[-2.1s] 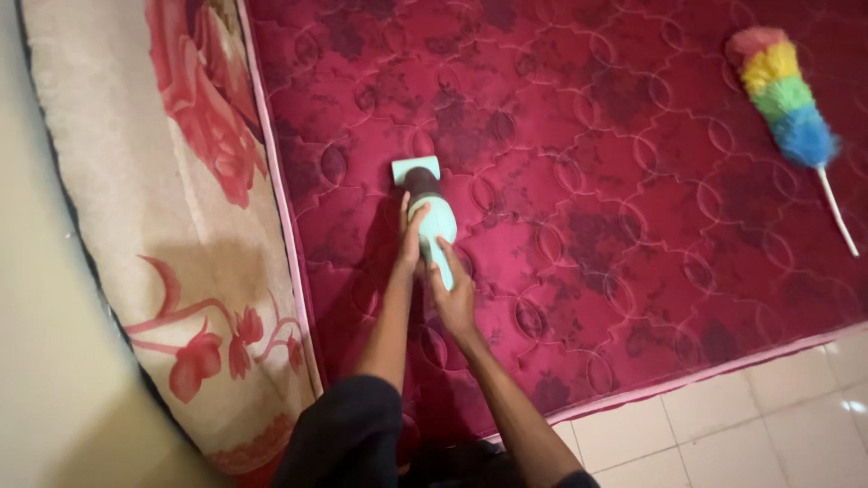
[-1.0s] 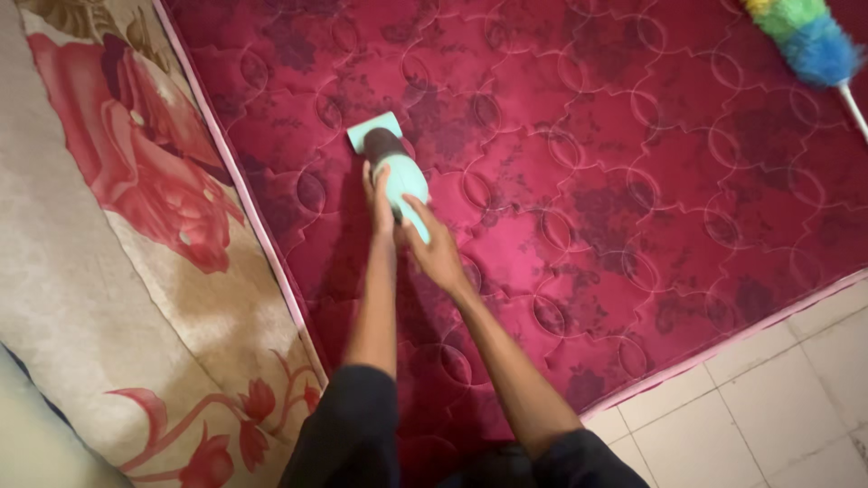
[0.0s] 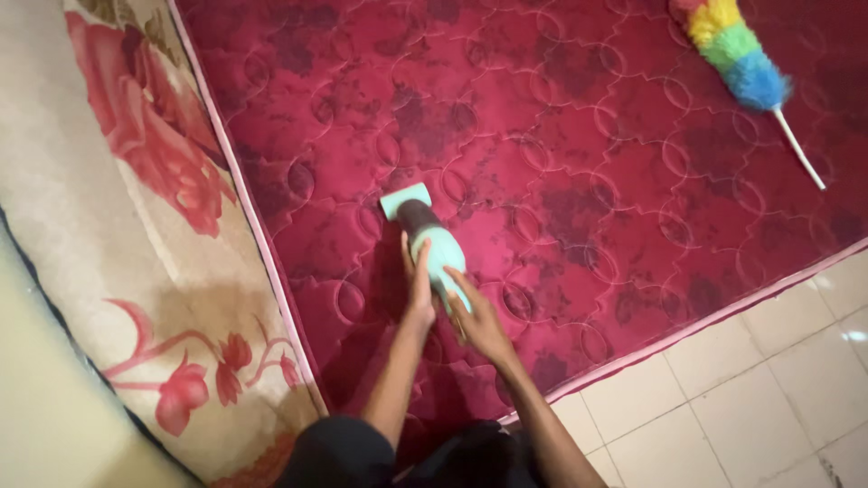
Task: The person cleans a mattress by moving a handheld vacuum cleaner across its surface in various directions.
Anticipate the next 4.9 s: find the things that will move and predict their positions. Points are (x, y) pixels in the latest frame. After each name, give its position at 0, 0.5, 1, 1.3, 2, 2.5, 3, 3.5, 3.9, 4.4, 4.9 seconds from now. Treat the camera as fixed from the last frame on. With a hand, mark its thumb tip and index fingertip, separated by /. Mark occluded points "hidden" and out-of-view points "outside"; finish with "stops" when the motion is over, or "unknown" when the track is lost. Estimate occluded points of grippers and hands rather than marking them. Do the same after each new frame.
mint green handheld vacuum cleaner: (433, 245) (413, 270) (455, 356) (448, 324) (508, 374) (597, 441) (617, 444) (629, 448) (611, 457) (587, 433) (628, 452)
left hand: (425, 245)/(406, 234) (405, 268)/(384, 254) (452, 354)/(423, 340) (449, 323)/(421, 304) (505, 362)/(471, 338) (576, 419)/(535, 390) (600, 425)/(553, 392) (614, 436)/(568, 398) (598, 450)/(553, 416) (567, 421)/(525, 392) (619, 439)/(569, 404)
right hand: (449, 295)/(445, 268) (431, 321)/(426, 293) (497, 418)/(482, 383) (477, 383)/(470, 352) (545, 442)/(534, 401) outside outside outside outside outside outside

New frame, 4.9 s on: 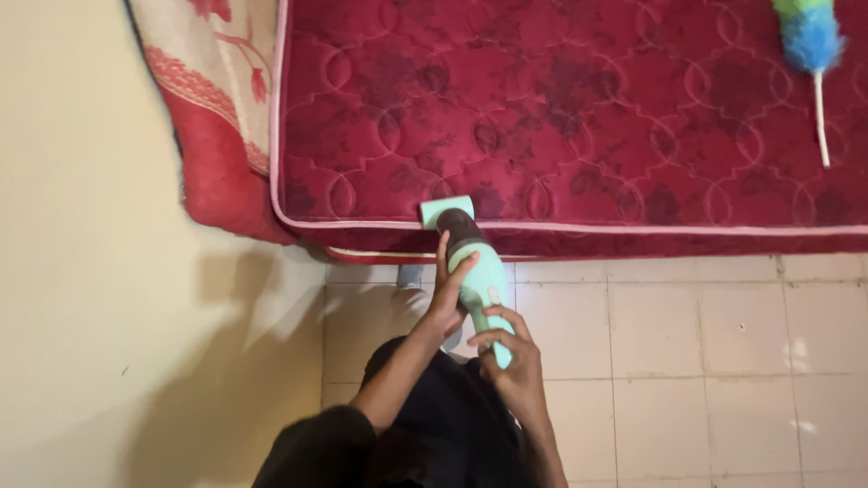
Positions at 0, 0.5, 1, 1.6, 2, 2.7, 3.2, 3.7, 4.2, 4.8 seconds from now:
mint green handheld vacuum cleaner: (473, 263) (489, 252) (498, 255) (524, 252) (479, 224) (450, 172) (448, 179) (464, 150) (470, 117) (400, 91)
left hand: (473, 256)/(447, 231) (492, 248)/(471, 219) (498, 247)/(481, 219) (526, 248)/(506, 218) (479, 219)/(458, 195) (444, 159)/(443, 166) (452, 174)/(441, 161) (465, 141)/(463, 130) (474, 113)/(479, 100) (400, 90)/(393, 80)
right hand: (483, 347)/(470, 341) (481, 335)/(476, 338) (470, 329)/(467, 333) (496, 330)/(495, 335) (462, 307)/(461, 306) (420, 190)/(445, 172) (421, 220)/(456, 196) (438, 195)/(467, 174) (423, 166)/(449, 135) (380, 158)/(380, 115)

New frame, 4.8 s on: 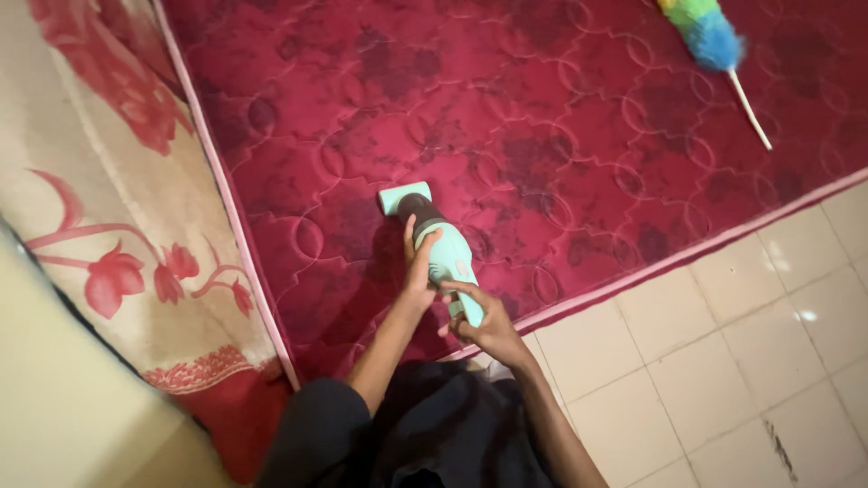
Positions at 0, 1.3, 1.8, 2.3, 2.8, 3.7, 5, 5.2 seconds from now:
mint green handheld vacuum cleaner: (441, 244) (443, 258) (524, 270) (527, 269) (527, 269) (526, 269) (536, 279) (546, 277)
left hand: (434, 237)/(413, 220) (428, 253)/(405, 240) (518, 262)/(493, 241) (519, 261)/(495, 240) (519, 261)/(496, 240) (517, 261)/(494, 239) (527, 270)/(503, 249) (535, 267)/(513, 245)
right hand: (459, 328)/(442, 286) (465, 339)/(450, 313) (528, 356)/(523, 326) (522, 352)/(519, 326) (523, 354)/(518, 328) (524, 353)/(518, 327) (534, 364)/(530, 340) (544, 358)/(538, 335)

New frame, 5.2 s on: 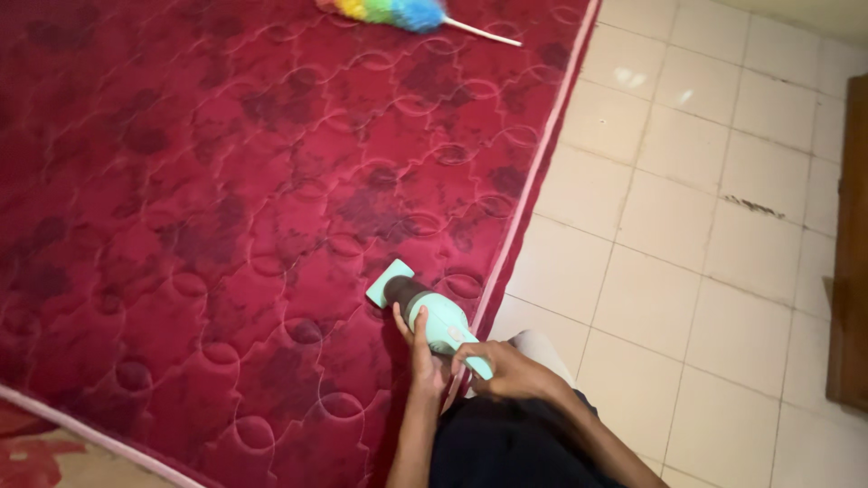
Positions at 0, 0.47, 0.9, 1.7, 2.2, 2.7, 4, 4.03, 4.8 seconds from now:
mint green handheld vacuum cleaner: (433, 314) (445, 304) (452, 305) (426, 306) (438, 308) (428, 315) (463, 296) (464, 294) (377, 324)
left hand: (420, 312)/(398, 303) (432, 302)/(410, 292) (438, 304)/(416, 296) (416, 303)/(394, 294) (422, 306)/(401, 296) (414, 315)/(395, 306) (437, 309)/(431, 300) (439, 307)/(430, 302) (371, 320)/(341, 332)
right hand: (476, 387)/(457, 373) (480, 380)/(465, 362) (487, 386)/(471, 367) (466, 384)/(447, 365) (477, 388)/(458, 369) (468, 397)/(451, 376) (515, 331)/(485, 322) (516, 331)/(484, 319) (446, 308)/(419, 295)

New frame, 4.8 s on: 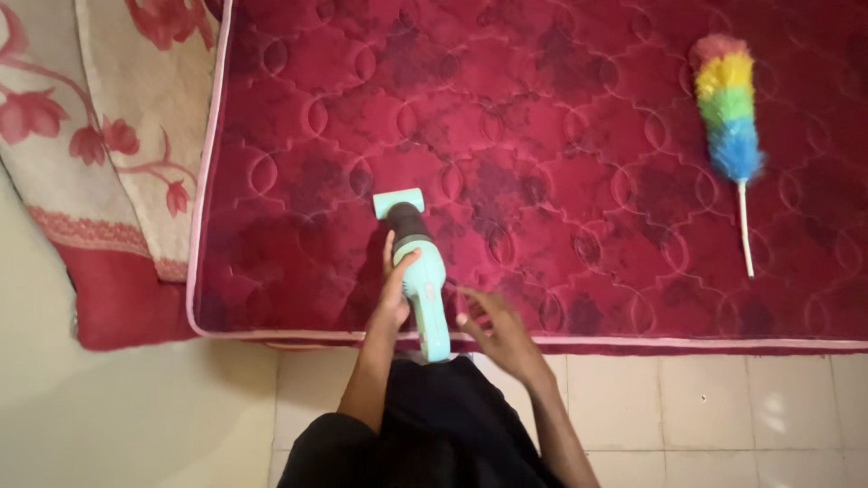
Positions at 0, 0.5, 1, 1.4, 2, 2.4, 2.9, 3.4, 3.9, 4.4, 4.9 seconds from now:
mint green handheld vacuum cleaner: (416, 260) (376, 197) (376, 192) (377, 192) (371, 200) (374, 217) (374, 281) (394, 330) (393, 339) (366, 340) (265, 299)
left hand: (417, 255)/(394, 232) (386, 199)/(362, 167) (376, 193)/(364, 174) (375, 193)/(364, 174) (377, 200)/(357, 178) (388, 219)/(350, 192) (383, 276)/(336, 275) (401, 322)/(359, 329) (391, 337)/(358, 328) (350, 344)/(354, 319) (309, 356)/(307, 336)
right hand: (460, 320)/(460, 288) (435, 185)/(437, 180) (427, 142)/(430, 132) (430, 143)/(430, 141) (422, 171)/(419, 173) (424, 186)/(419, 191) (415, 257)/(414, 264) (460, 295)/(447, 289) (452, 363)/(459, 374) (413, 385)/(408, 354) (302, 319)/(302, 277)

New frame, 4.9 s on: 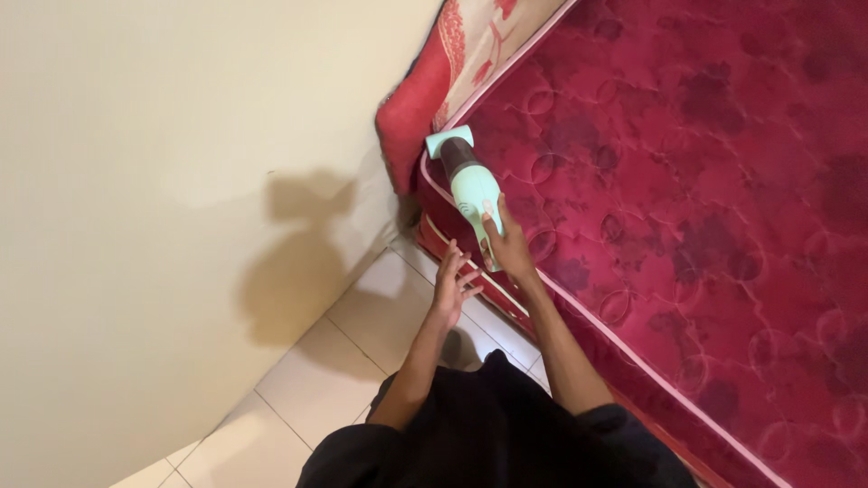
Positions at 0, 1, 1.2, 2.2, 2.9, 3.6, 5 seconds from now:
mint green handheld vacuum cleaner: (472, 186) (527, 295) (526, 275) (548, 307) (536, 331) (584, 331) (644, 381)
left hand: (456, 253)/(453, 242) (517, 292)/(508, 271) (509, 287)/(503, 265) (511, 307)/(512, 295) (517, 326)/(516, 304) (546, 336)/(542, 315) (605, 383)/(597, 365)
right hand: (485, 220)/(503, 194) (527, 341)/(555, 317) (526, 318)/(553, 295) (559, 353)/(566, 315) (523, 379)/(543, 349) (581, 374)/(588, 339) (679, 432)/(675, 394)

